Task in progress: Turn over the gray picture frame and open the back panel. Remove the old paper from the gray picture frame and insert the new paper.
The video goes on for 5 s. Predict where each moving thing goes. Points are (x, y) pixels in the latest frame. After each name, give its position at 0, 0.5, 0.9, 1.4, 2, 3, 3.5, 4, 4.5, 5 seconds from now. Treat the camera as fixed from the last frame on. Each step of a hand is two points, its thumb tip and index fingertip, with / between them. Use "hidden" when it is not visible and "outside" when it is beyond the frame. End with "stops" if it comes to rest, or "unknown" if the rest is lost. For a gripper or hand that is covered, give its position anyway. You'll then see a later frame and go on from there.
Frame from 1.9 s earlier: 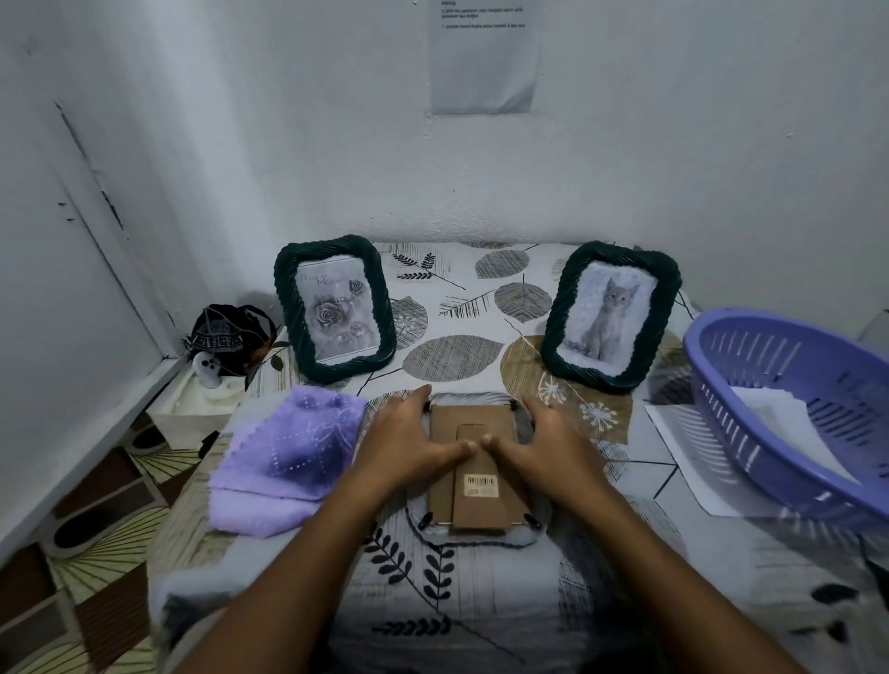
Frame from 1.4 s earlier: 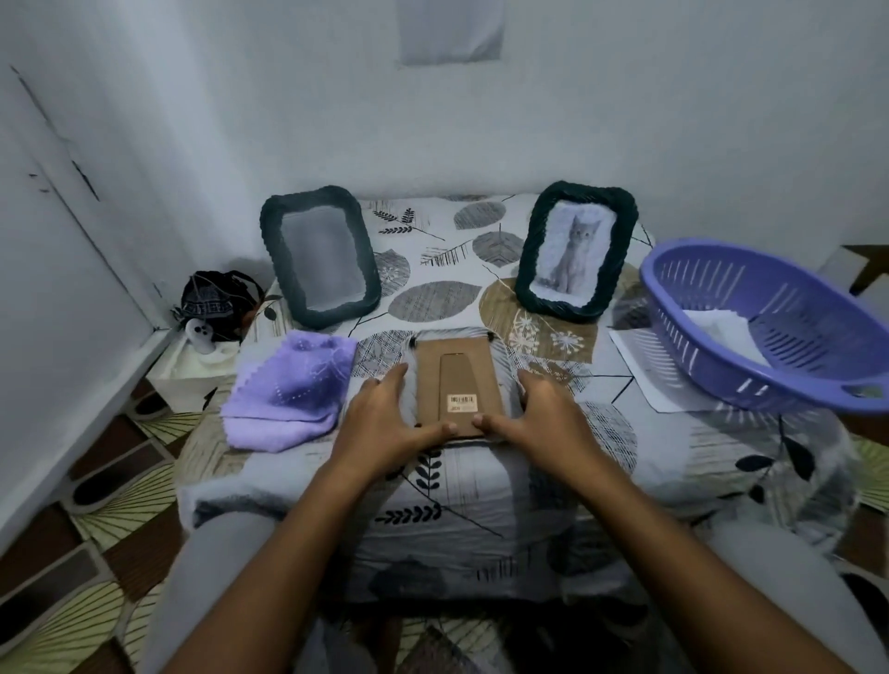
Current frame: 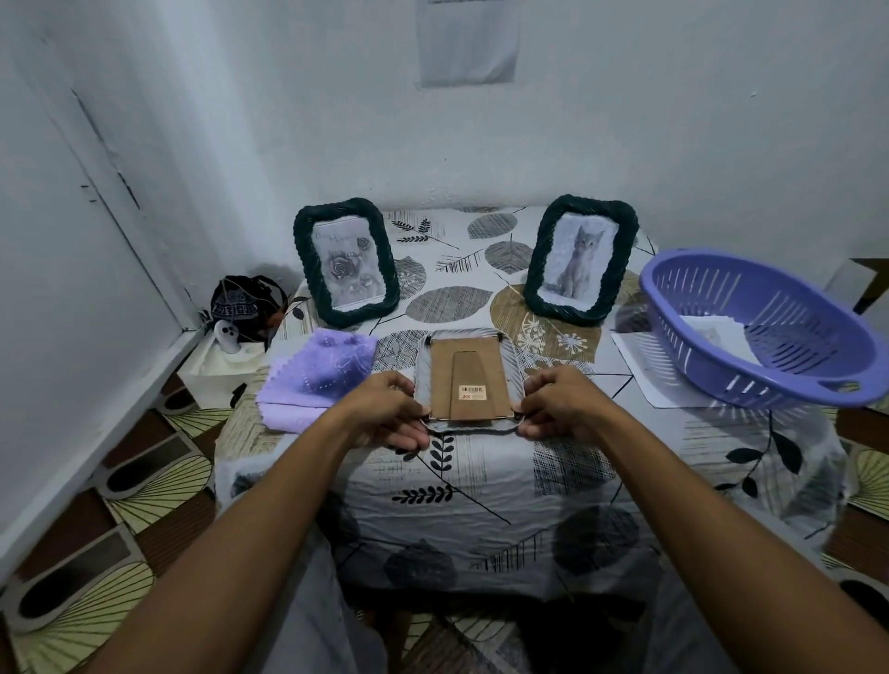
gray picture frame: (469, 381) (429, 362) (429, 362) (429, 362) (414, 371) (431, 383) stops
brown cardboard back panel: (468, 378) (468, 378) (468, 378) (468, 378) (433, 379) (439, 370) (435, 363) (499, 355) (528, 377) (528, 378)
left hand: (425, 415)/(414, 397) (423, 323)/(422, 341) (385, 307)/(393, 343) (390, 314)/(385, 335) (389, 324)/(399, 340) (411, 358)/(417, 354) (400, 369)/(410, 357) (452, 355)/(441, 328) (491, 434)/(488, 364) (493, 432)/(490, 361)
right hand: (518, 412)/(522, 399) (513, 349)/(516, 362) (488, 351)/(494, 362) (476, 349)/(475, 358) (448, 381)/(446, 366) (469, 371)/(451, 358) (470, 360)/(465, 345) (532, 359)/(523, 334) (561, 379)/(550, 354) (559, 379)/(557, 368)

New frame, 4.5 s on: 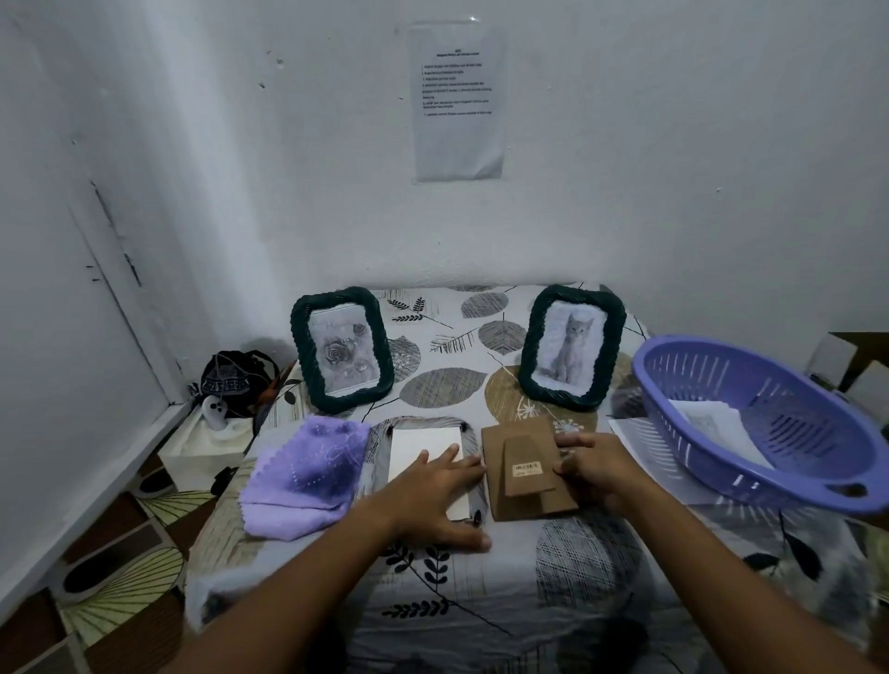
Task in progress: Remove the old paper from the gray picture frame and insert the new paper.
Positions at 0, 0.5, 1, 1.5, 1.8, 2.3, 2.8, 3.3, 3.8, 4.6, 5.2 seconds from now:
cream white paper sheet: (424, 466) (424, 466) (424, 466) (424, 466) (384, 471) (405, 468) (415, 453) (543, 409) (640, 440) (671, 458) (660, 468)
purple plastic basket: (760, 424) (760, 424) (760, 424) (760, 424) (760, 424) (760, 424) (760, 424) (760, 424) (769, 418) (754, 421) (741, 428)
left hand: (490, 540)/(485, 456) (492, 538)/(486, 454) (437, 493)/(426, 432) (416, 510)/(404, 460) (416, 510)/(404, 459) (414, 511)/(403, 460) (402, 449)/(394, 424) (499, 413)/(490, 393) (587, 438)/(596, 424) (620, 424)/(621, 428) (673, 407)/(648, 389)
right hand: (561, 474)/(548, 445) (559, 473)/(556, 462) (505, 432)/(489, 430) (477, 450)/(468, 450) (447, 449)/(455, 436) (449, 456)/(466, 448) (459, 442)/(467, 435) (578, 377)/(584, 383) (674, 431)/(669, 405) (663, 431)/(667, 411) (734, 458)/(760, 440)

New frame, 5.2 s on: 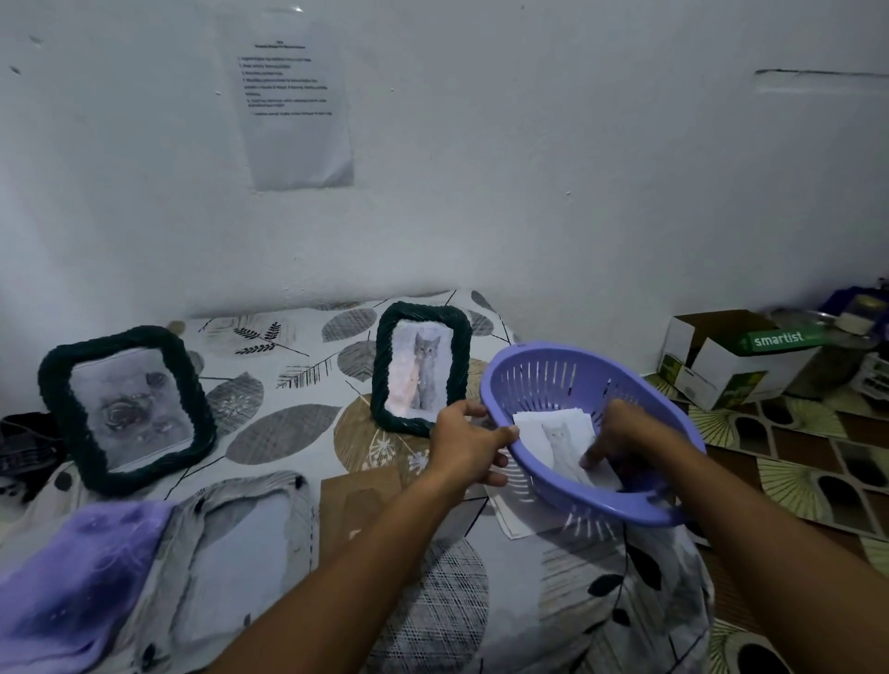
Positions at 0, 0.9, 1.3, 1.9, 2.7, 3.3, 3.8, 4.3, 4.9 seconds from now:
white paper with cat picture: (563, 447) (567, 414) (486, 409) (196, 504) (178, 585) (166, 597) (154, 598) stops
left hand: (515, 429)/(492, 411) (524, 381)/(526, 385) (487, 356)/(496, 362) (216, 472)/(230, 453) (200, 612)/(217, 540) (196, 616)/(214, 529) (189, 628)/(208, 537) (188, 628)/(210, 534) (189, 628)/(222, 524)
right hand: (583, 469)/(604, 446) (580, 404)/(578, 407) (479, 379)/(479, 386) (295, 476)/(284, 456) (278, 541)/(274, 508) (261, 603)/(271, 543) (266, 603)/(272, 541) (268, 602)/(267, 517) (274, 604)/(263, 513)

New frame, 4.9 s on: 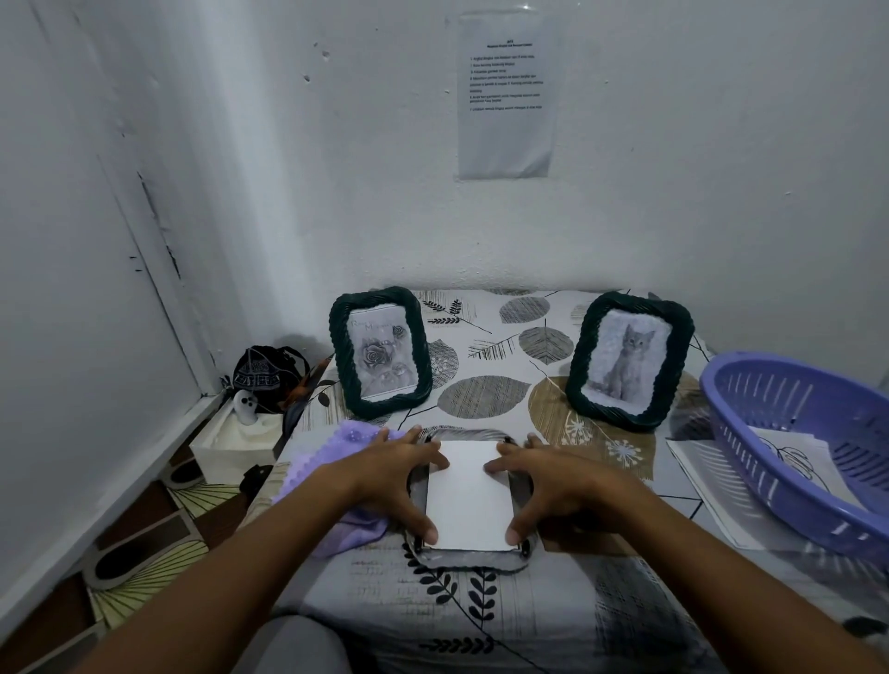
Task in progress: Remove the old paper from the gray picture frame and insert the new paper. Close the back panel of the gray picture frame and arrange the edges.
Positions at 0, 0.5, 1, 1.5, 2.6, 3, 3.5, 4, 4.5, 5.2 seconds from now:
brown cardboard back panel: (576, 528) (576, 528) (576, 528) (576, 528) (572, 451) (490, 478) (472, 486) stops
white paper with cat picture: (469, 495) (473, 495) (478, 525) stops
left hand: (436, 534)/(447, 460) (437, 534)/(448, 459) (485, 486)/(484, 430) (566, 430)/(568, 438) (507, 425)/(507, 412) (439, 570)/(445, 490) (436, 576)/(451, 503) (433, 567)/(448, 492) (438, 547)/(440, 499) (439, 519)/(438, 486)
right hand: (506, 536)/(483, 459) (504, 537)/(483, 458) (515, 468)/(506, 426) (632, 447)/(617, 467) (602, 472)/(585, 440) (519, 499)/(504, 473) (497, 507)/(487, 482) (495, 500)/(483, 477) (497, 500)/(485, 476) (502, 492)/(492, 474)

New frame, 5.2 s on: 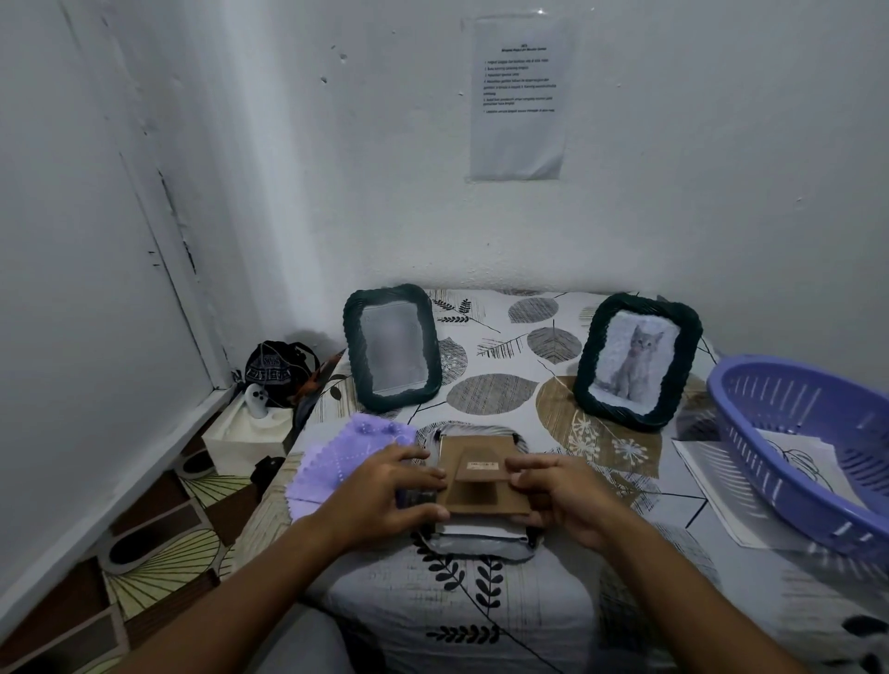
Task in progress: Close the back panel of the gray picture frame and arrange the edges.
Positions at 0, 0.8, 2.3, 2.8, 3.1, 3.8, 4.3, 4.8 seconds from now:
left hand: (448, 508)/(447, 478) (453, 529)/(448, 487) (429, 499)/(442, 479) (450, 497)/(445, 457) (439, 467)/(437, 454) (436, 435)/(443, 429) stops
right hand: (510, 485)/(500, 468) (528, 507)/(518, 490) (497, 474)/(512, 442) (506, 483)/(507, 450) (509, 469)/(510, 447) (519, 441)/(510, 433) (512, 439)/(509, 436) (511, 439)/(509, 435)

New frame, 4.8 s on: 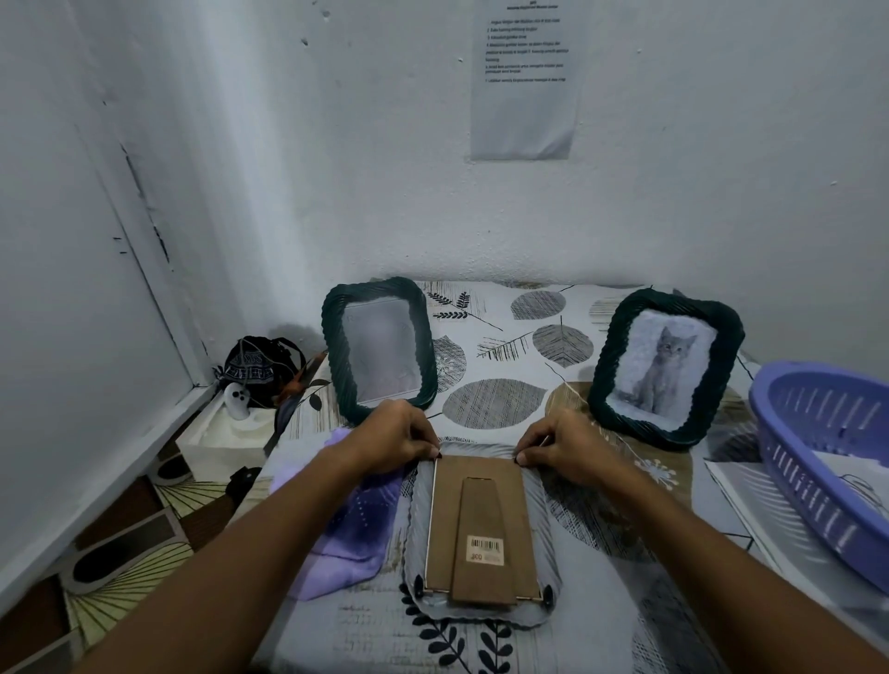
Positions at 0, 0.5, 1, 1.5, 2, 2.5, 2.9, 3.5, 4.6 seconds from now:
gray picture frame: (479, 532) (479, 532) (479, 532) (479, 532) (479, 532) (479, 532) (479, 532) (479, 532) (568, 462)
brown cardboard back panel: (481, 528) (481, 528) (481, 528) (481, 528) (481, 528) (481, 528) (481, 528) (481, 528) (552, 479)
left hand: (437, 455)/(439, 446) (434, 503)/(437, 485) (449, 648)/(418, 583) (454, 626)/(421, 571) (449, 616)/(427, 573) (454, 623)/(432, 574) (452, 620)/(431, 577) (437, 506)/(429, 476) (573, 410)/(567, 426)
right hand: (518, 460)/(516, 454) (530, 501)/(523, 493) (525, 638)/(539, 584) (519, 614)/(540, 579) (520, 612)/(533, 567) (523, 612)/(531, 570) (523, 613)/(533, 572) (570, 531)/(564, 510) (585, 469)/(592, 425)

